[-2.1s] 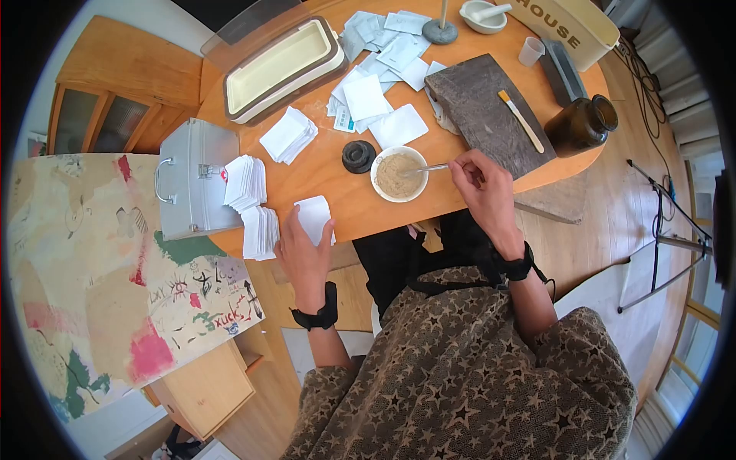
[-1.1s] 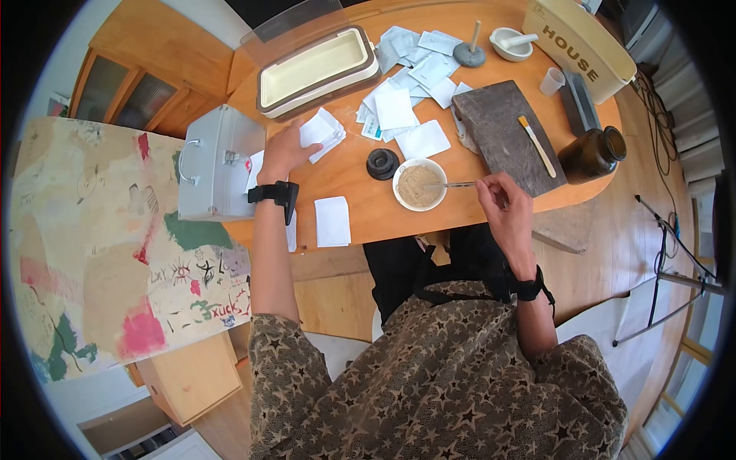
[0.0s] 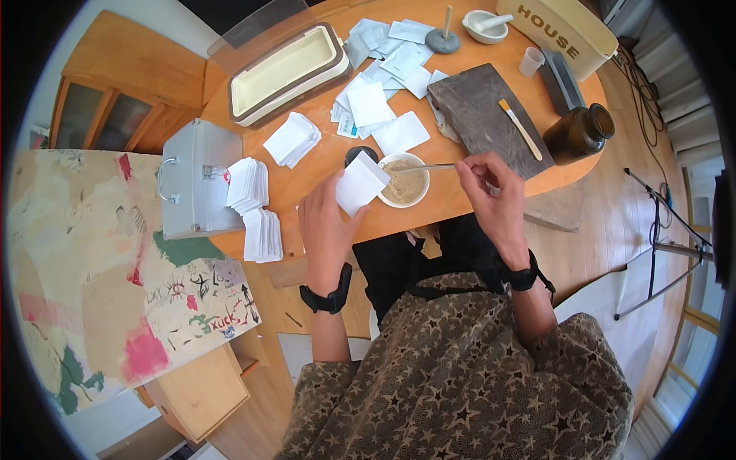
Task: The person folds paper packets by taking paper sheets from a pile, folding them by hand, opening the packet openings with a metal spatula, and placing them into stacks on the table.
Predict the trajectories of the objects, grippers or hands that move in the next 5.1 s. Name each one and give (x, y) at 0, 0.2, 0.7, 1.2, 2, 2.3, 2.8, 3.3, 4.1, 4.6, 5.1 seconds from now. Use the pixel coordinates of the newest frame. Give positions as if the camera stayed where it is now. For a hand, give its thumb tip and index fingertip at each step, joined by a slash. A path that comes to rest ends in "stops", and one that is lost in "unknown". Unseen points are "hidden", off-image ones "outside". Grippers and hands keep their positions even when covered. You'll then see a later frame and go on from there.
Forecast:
white paper packet: (361, 184) (368, 189) (376, 192) (377, 190) (374, 177) (321, 207) (309, 226) stops
left hand: (364, 209)/(340, 174) (370, 215)/(347, 177) (378, 219)/(352, 178) (380, 217)/(354, 176) (384, 201)/(356, 166) (343, 225)/(306, 201) (328, 236)/(291, 220) (334, 231)/(295, 214) (319, 218)/(311, 226) (301, 213)/(307, 226) (307, 190)/(298, 192)

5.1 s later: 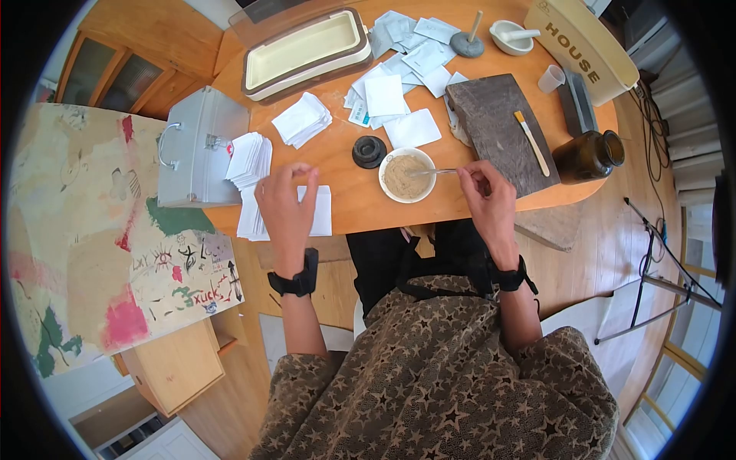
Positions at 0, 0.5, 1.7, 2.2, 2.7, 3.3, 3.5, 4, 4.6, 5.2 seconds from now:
white paper packet: (299, 118) (302, 116) (375, 174) (394, 183) (397, 182) (393, 177) (378, 177) (309, 208) (314, 209) (319, 209)
left hand: (313, 172)/(303, 173) (298, 128)/(282, 108) (372, 201)/(357, 166) (386, 210)/(372, 174) (390, 209)/(374, 171) (396, 202)/(374, 164) (384, 204)/(361, 169) (325, 220)/(296, 202) (330, 225)/(298, 208) (333, 233)/(299, 209)
right hand: (460, 172)/(465, 175) (471, 173)/(476, 177) (481, 168)/(486, 171) (466, 170)/(473, 174) (465, 171)/(472, 177) (454, 182)/(456, 177) (467, 175)/(470, 173) (470, 174)/(475, 176) (468, 176)/(473, 179) (461, 176)/(467, 179)

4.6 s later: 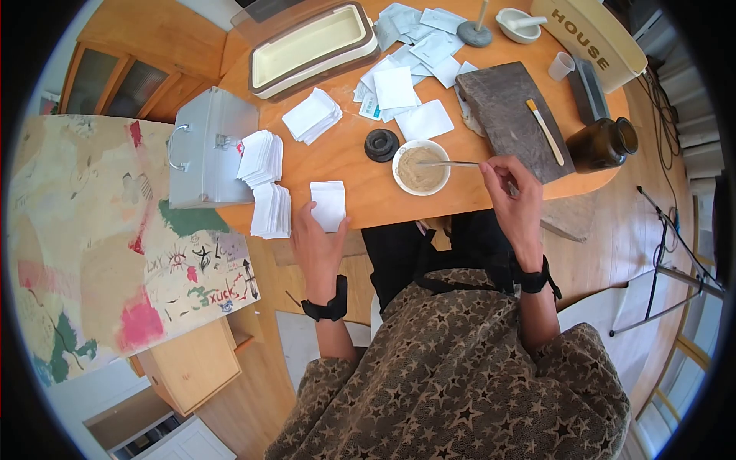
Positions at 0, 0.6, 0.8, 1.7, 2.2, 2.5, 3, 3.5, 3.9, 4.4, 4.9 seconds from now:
metal spatula: (453, 163) (454, 165) (453, 164) (457, 165) (467, 164) (467, 163) (468, 160) (455, 162) (452, 164) (451, 168) (446, 167)
white paper packet: (309, 115) (309, 115) (309, 115) (309, 115) (315, 111) (312, 108) (349, 131) (392, 178) (400, 184) stops
left hand: (344, 221)/(311, 205) (347, 228)/(312, 205) (348, 226)/(312, 202) (312, 151)/(291, 124) (314, 129)/(297, 101) (314, 125)/(295, 98) (356, 155)/(333, 118) (398, 205)/(390, 159) (404, 212)/(399, 163) (408, 208)/(392, 157) (407, 207)/(381, 159)

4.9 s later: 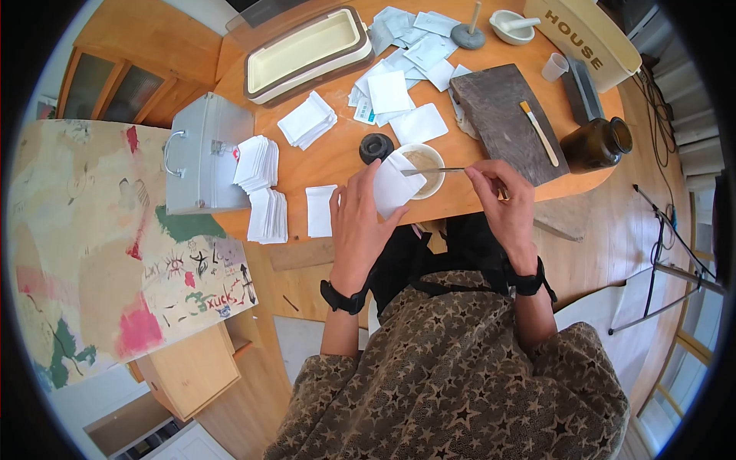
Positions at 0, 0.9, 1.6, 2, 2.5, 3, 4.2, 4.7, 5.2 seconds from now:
white paper packet: (397, 184) (315, 206) (324, 210) stops
left hand: (402, 211)/(375, 163) (335, 213)/(296, 192) (345, 230)/(305, 207) (342, 232)/(308, 211) (341, 234)/(308, 211) (342, 233)/(308, 211) (339, 207)/(310, 182) (339, 196)/(311, 171) (329, 183)/(308, 159)

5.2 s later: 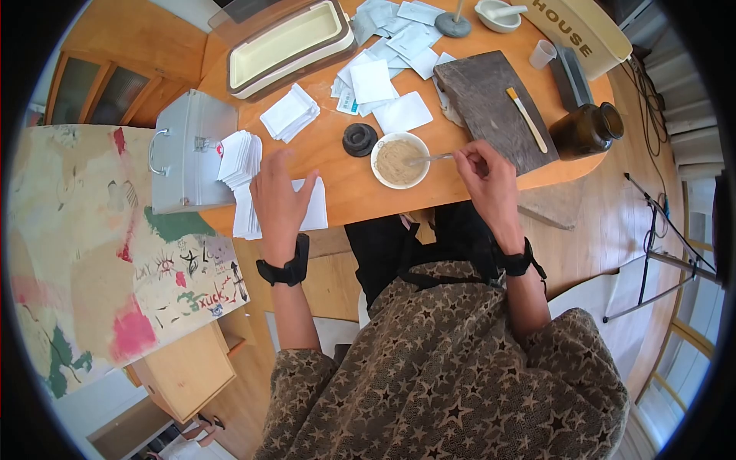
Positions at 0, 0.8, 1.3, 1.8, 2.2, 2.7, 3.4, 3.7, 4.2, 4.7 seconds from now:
metal spatula: (437, 156) (446, 156) (446, 156) (442, 156) (437, 158) (437, 157) (430, 156) (429, 155) (432, 152) (416, 171)
white paper packet: (287, 113) (293, 108) (294, 108) (294, 117) (358, 202) (365, 213) (368, 216) (367, 216) (370, 211) (371, 207)
left hand: (312, 175)/(289, 152) (294, 130)/(278, 114) (294, 125)/(279, 112) (306, 137)/(280, 120) (372, 223)/(346, 190) (377, 235)/(359, 197) (377, 240)/(359, 197) (377, 241)/(360, 198) (381, 236)/(362, 194) (381, 231)/(361, 188)
right hand: (457, 155)/(464, 158) (467, 157)/(475, 158) (467, 156)/(475, 159) (464, 156)/(472, 159) (457, 156)/(466, 161) (457, 154)/(465, 158) (451, 158)/(457, 156) (452, 157)/(456, 155) (458, 153)/(464, 153) (446, 166)/(454, 170)

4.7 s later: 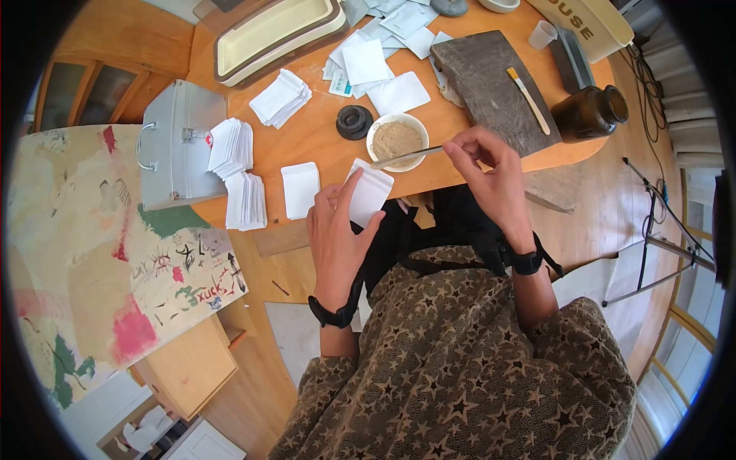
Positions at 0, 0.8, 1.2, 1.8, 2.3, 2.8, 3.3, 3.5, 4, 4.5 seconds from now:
metal spatula: (416, 153) (422, 161) (423, 157) (420, 150) (428, 141) (432, 139) stops
white paper packet: (368, 192) (380, 179) (377, 174) (373, 173) (325, 183) (301, 191) stops
left hand: (380, 217)/(358, 172) (386, 204)/(354, 157) (390, 199)/(352, 155) (386, 197)/(347, 156) (348, 200)/(306, 173) (317, 200)/(284, 193) (324, 207)/(303, 200) (324, 208)/(303, 200) (324, 208)/(302, 199) (309, 179)/(286, 166)
right hand: (448, 147)/(455, 151) (443, 155)/(451, 158) (448, 156)/(450, 149) (454, 151)/(458, 146) (461, 140)/(466, 141) (460, 138)/(467, 140) stops

